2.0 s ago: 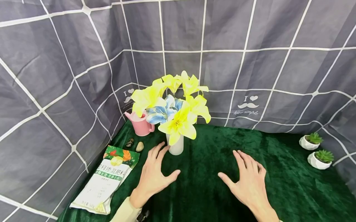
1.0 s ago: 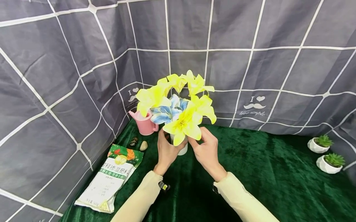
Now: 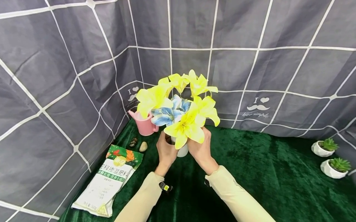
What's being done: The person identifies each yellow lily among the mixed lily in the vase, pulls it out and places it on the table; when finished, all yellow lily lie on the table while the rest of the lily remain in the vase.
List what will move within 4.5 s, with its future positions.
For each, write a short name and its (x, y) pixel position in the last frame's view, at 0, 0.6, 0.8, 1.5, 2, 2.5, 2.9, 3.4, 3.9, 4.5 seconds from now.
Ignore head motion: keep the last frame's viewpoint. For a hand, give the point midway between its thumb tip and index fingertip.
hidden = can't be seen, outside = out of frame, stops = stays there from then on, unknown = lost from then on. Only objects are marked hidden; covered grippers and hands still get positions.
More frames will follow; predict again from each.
yellow lily: (185, 128) (193, 118) (198, 117) (230, 122) (286, 126) (314, 126) (298, 132) (295, 143) (294, 147) (295, 146)
right hand: (188, 129) (189, 122) (191, 119) (211, 118) (248, 126) (290, 137) (297, 149) (297, 157) (298, 162) (299, 156)

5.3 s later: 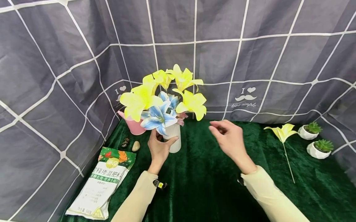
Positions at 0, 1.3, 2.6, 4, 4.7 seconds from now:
yellow lily: (192, 103) (191, 105) (218, 99) (265, 113) (261, 127)
right hand: (212, 126) (185, 112) (200, 107) (264, 126) (264, 139)

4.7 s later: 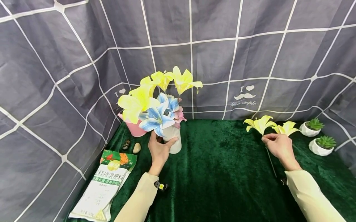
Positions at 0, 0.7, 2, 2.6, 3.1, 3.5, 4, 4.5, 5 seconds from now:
yellow lily: (261, 125) (258, 124) (259, 122) (256, 121) stops
right hand: (265, 137) (262, 136) (264, 135) (262, 130) (228, 118) (197, 107) (180, 99) (179, 100) (181, 98)

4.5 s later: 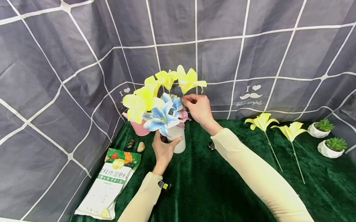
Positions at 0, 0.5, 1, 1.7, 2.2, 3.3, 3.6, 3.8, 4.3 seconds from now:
yellow lily: (188, 80) (194, 76) (199, 75) (222, 67) (242, 63) (272, 67) (307, 67) (340, 64) (290, 75)
right hand: (183, 99) (186, 97) (188, 96) (202, 87) (217, 82) (239, 82) (263, 81) (284, 82) (279, 104)

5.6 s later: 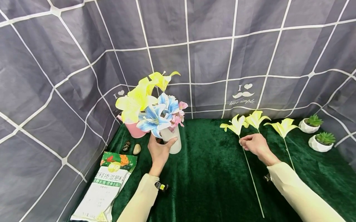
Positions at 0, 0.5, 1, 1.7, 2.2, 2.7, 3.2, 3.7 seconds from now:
yellow lily: (236, 125) (227, 122) (227, 122) (227, 122) (227, 122) (227, 122) (227, 122) hidden
yellow lily: (162, 80) (162, 80) (162, 80) (162, 80) (162, 80) (165, 80) (168, 73) (177, 60)
right hand: (242, 141) (241, 139) (230, 122) (176, 92) (165, 92) (168, 97) (169, 93) (175, 81)

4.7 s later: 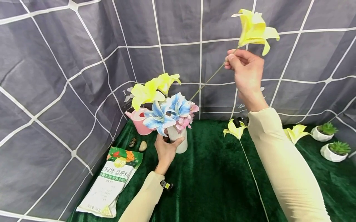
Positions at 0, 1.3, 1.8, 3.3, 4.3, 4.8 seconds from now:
yellow lily: (254, 31) (259, 82) (223, 111) (223, 121) stops
right hand: (229, 54) (252, 107) (225, 127) (226, 137) (213, 113) (178, 89)

